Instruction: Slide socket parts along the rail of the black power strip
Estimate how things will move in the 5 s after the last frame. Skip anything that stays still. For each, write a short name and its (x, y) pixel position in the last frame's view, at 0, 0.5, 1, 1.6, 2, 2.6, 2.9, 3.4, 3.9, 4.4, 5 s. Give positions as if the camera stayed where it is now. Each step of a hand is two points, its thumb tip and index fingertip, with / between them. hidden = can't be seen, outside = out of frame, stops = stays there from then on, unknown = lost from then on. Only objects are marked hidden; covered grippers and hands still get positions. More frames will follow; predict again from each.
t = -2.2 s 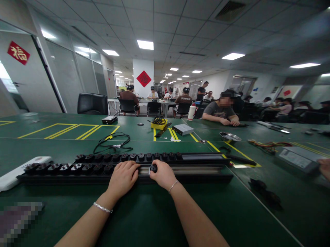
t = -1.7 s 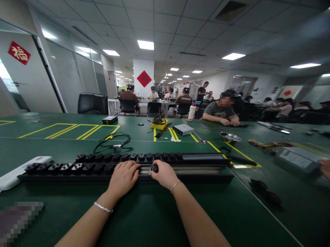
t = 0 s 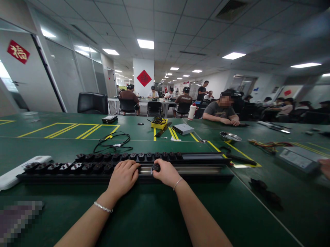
left hand: (137, 170)/(140, 166) (137, 170)/(141, 166) (137, 170)/(140, 166) (137, 170)/(140, 166) (137, 170)/(140, 166) (137, 170)/(141, 166) (137, 170)/(141, 166) (137, 170)/(141, 166) (137, 170)/(141, 166) (140, 173)/(146, 166) (148, 178)/(151, 167)

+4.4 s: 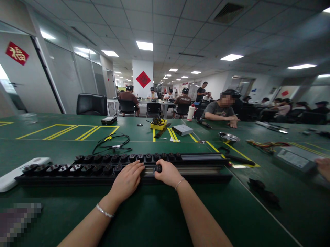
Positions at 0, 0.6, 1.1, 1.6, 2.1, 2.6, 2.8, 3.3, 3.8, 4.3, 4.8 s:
left hand: (139, 174)/(145, 167) (147, 179)/(150, 168) (147, 180)/(150, 170) (146, 180)/(150, 171) (146, 180)/(150, 173) stops

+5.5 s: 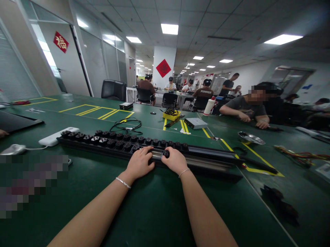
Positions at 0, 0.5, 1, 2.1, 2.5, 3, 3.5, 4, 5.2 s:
left hand: (153, 161)/(153, 158) (152, 161)/(152, 159) (153, 161)/(154, 157) (156, 160)/(158, 150) stops

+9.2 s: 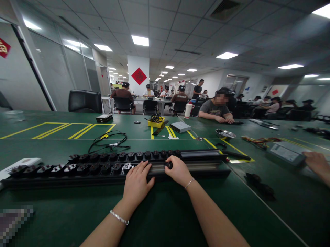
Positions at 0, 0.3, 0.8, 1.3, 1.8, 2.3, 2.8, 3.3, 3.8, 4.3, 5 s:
right hand: (167, 167)/(167, 163) (167, 167)/(167, 164) (168, 167)/(168, 161) (168, 167)/(172, 165) stops

